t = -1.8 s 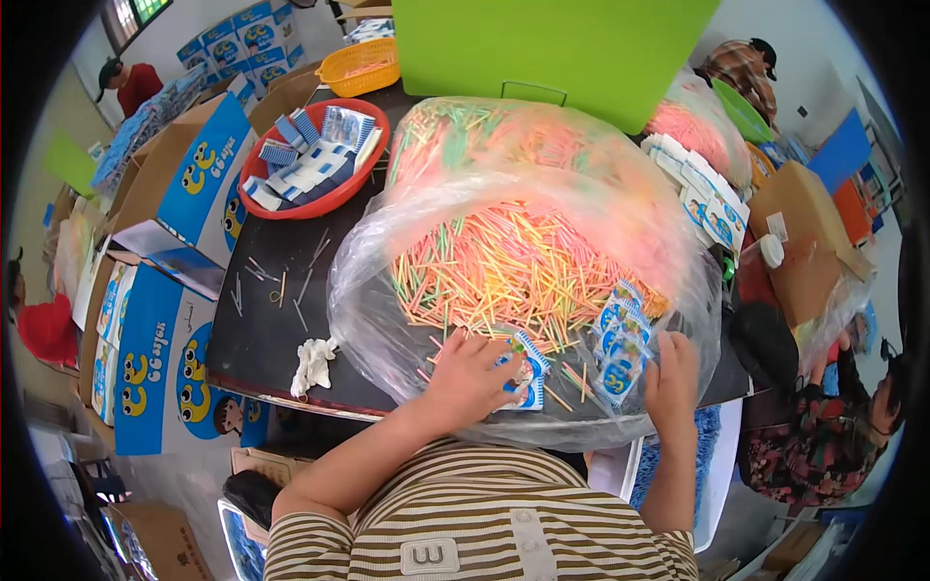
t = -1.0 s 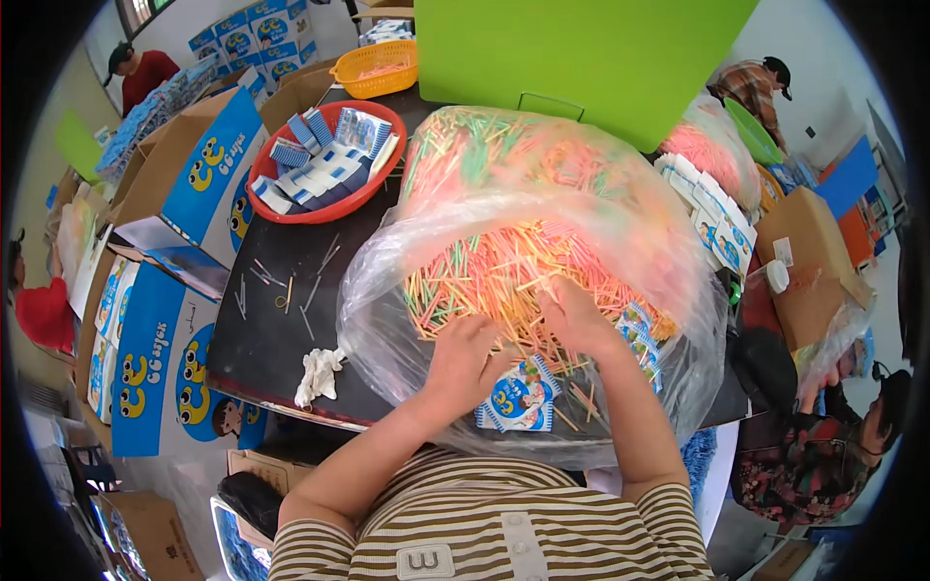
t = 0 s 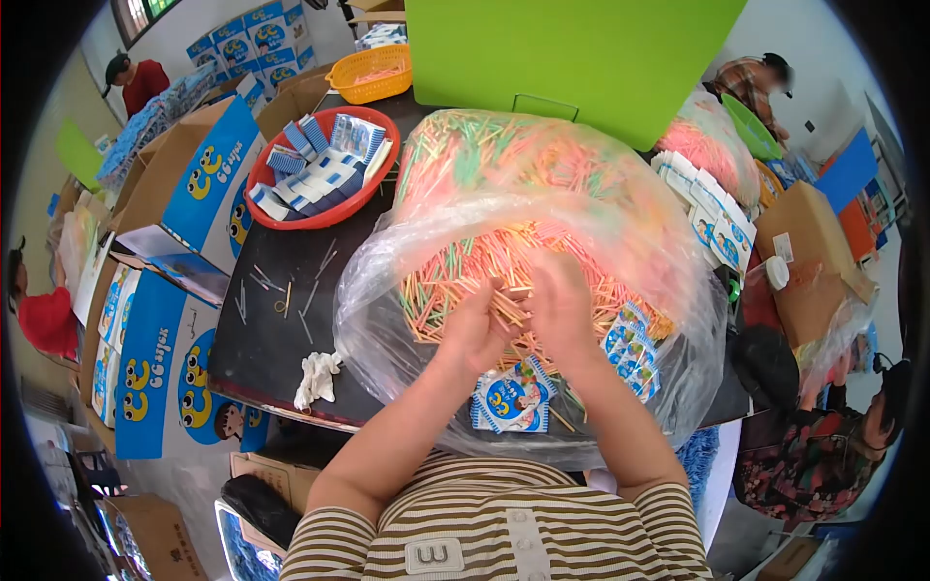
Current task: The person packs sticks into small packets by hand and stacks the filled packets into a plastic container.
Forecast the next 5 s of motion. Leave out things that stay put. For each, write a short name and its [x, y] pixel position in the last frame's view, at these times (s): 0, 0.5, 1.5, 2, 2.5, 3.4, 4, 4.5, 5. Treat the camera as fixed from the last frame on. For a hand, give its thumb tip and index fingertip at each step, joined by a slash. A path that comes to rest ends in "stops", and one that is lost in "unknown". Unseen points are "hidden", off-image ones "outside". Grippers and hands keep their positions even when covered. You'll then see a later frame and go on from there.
blue cartoon-printed packet: [513, 398] [513, 398] [513, 398] [530, 398] [528, 384] [540, 385] [533, 388] [541, 390] [561, 381]
bunch of colored sticks: [507, 309] [517, 320] [539, 377] [574, 388] [569, 372] [588, 345] [578, 351] [578, 365] hidden
left hand: [481, 276]/[504, 283] [512, 292]/[522, 297] [544, 401]/[556, 366] [520, 384]/[515, 364] [528, 371]/[521, 366] [533, 371]/[535, 367] [530, 377]/[532, 373] [539, 381]/[535, 381] [546, 393]/[558, 370]
right hand: [529, 276]/[532, 258] [512, 331]/[523, 333] [542, 382]/[540, 371] [580, 389]/[577, 381] [582, 370]/[576, 360] [599, 349]/[597, 339] [586, 358]/[587, 349] [594, 370]/[589, 364] [588, 397]/[595, 348]

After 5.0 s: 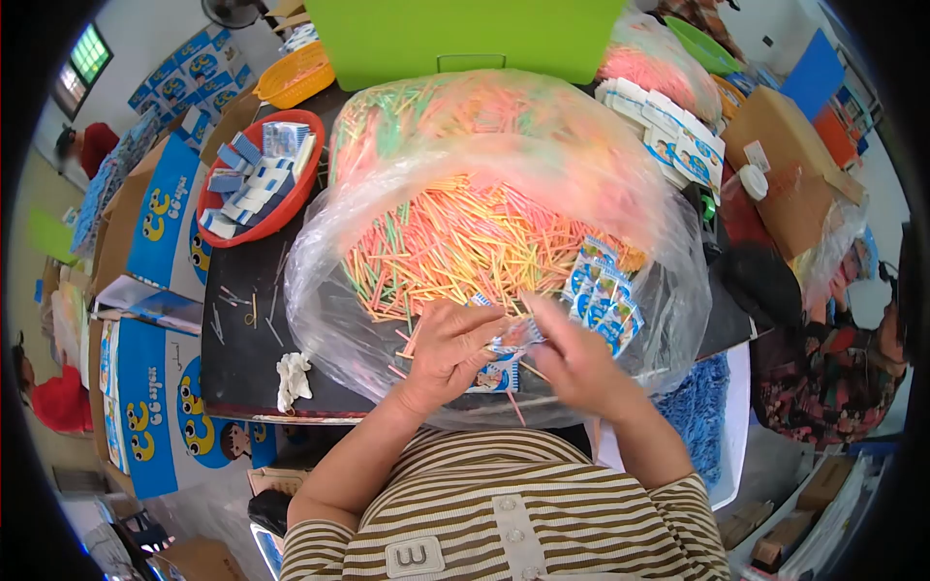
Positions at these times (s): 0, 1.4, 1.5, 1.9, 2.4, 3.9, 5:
blue cartoon-printed packet: [503, 334] [595, 261] [597, 279] stops
bunch of colored sticks: hidden hidden hidden [472, 266] [480, 265] [461, 292] [510, 327]
left hand: [497, 350]/[504, 322] [487, 372]/[486, 348] [488, 379]/[487, 353] [488, 391]/[487, 375] [486, 379]/[483, 366] [473, 302]/[489, 293] [482, 339]/[476, 324]
right hand: [544, 347]/[538, 292] [549, 281]/[556, 257] [528, 285]/[535, 260] [459, 293]/[461, 262] [461, 296]/[479, 271] [466, 318]/[462, 242] [514, 367]/[497, 353]

